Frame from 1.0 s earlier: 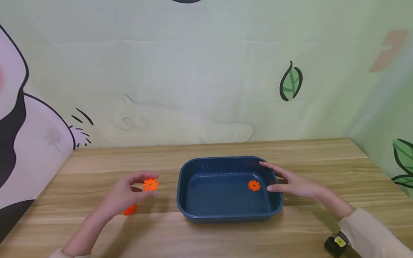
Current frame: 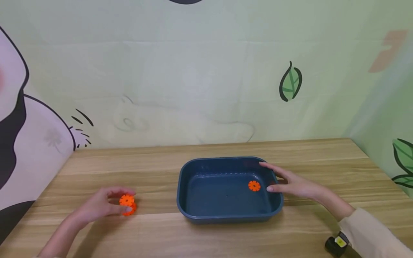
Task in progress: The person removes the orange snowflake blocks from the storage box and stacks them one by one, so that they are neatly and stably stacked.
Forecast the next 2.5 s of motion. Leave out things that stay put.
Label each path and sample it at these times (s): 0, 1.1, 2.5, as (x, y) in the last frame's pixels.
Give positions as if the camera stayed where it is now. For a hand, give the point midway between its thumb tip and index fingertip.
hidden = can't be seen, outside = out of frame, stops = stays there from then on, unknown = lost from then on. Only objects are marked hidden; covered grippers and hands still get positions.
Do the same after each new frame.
left hand: (137, 195) (137, 193) (234, 173)

